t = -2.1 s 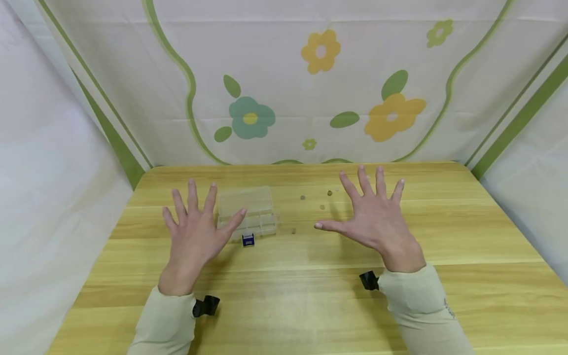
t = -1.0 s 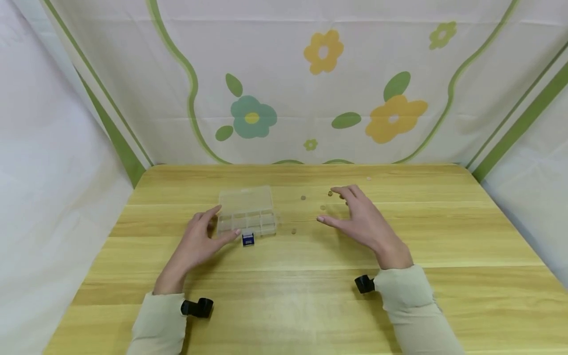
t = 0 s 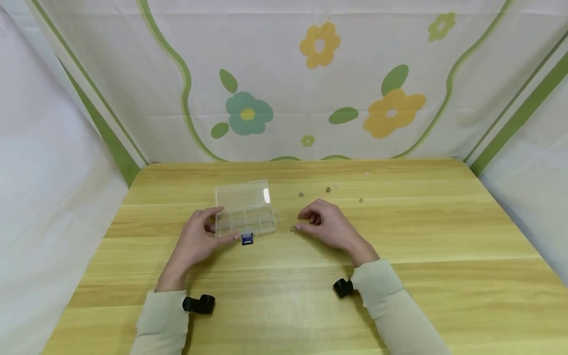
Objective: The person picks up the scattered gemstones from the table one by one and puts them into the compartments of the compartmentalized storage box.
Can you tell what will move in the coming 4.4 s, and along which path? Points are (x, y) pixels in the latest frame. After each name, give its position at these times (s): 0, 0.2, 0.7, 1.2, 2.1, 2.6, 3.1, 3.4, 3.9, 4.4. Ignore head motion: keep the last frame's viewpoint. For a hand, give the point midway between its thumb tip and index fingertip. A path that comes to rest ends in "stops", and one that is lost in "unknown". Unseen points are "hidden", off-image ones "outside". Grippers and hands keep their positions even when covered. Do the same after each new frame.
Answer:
small pale gemstone: (292, 229) (292, 229) (290, 228) (287, 229) (275, 220) (276, 220) (275, 221) (275, 221) hidden hidden
right hand: (298, 225) (295, 225) (290, 229) (287, 229) (276, 222) (275, 222) unknown

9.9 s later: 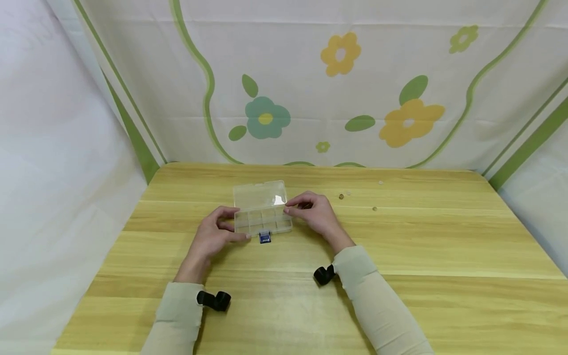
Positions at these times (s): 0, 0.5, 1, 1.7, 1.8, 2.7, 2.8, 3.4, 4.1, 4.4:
right hand: (286, 208) (285, 208) (292, 210) (312, 203) (317, 201) (343, 193) (343, 194) (340, 192) (315, 199) (314, 199)

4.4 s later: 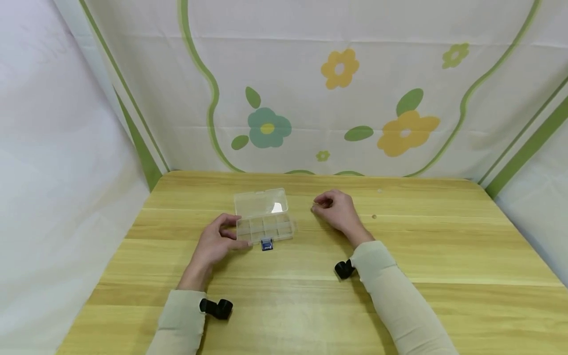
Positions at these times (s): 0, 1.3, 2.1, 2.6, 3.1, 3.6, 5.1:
small gray gemstone: (313, 206) (307, 205) (296, 207) (289, 206) (279, 211) (272, 214) (271, 214)
right hand: (314, 206) (309, 206) (296, 208) (289, 208) (279, 214) (272, 217) (271, 218)

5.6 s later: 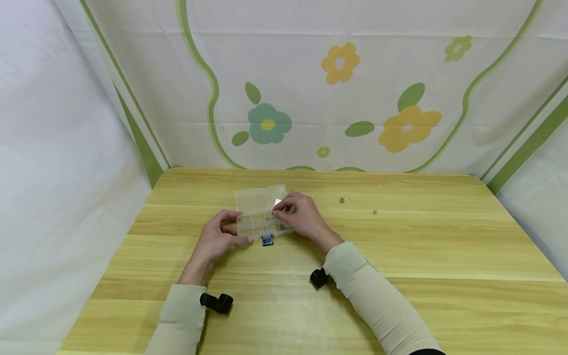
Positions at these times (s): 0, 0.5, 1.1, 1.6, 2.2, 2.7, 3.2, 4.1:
right hand: (272, 214) (284, 208) (319, 200) (344, 199) (343, 203) stops

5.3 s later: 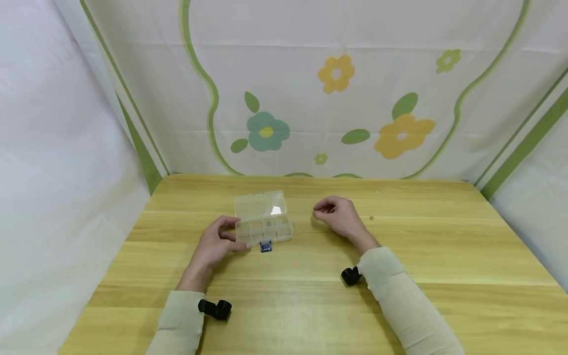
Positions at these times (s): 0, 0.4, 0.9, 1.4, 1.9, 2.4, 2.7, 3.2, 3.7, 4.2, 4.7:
small brown gemstone: (313, 212) (300, 215) (286, 220) (278, 225) (272, 228) stops
right hand: (314, 212) (300, 216) (285, 222) (278, 228) (272, 230) stops

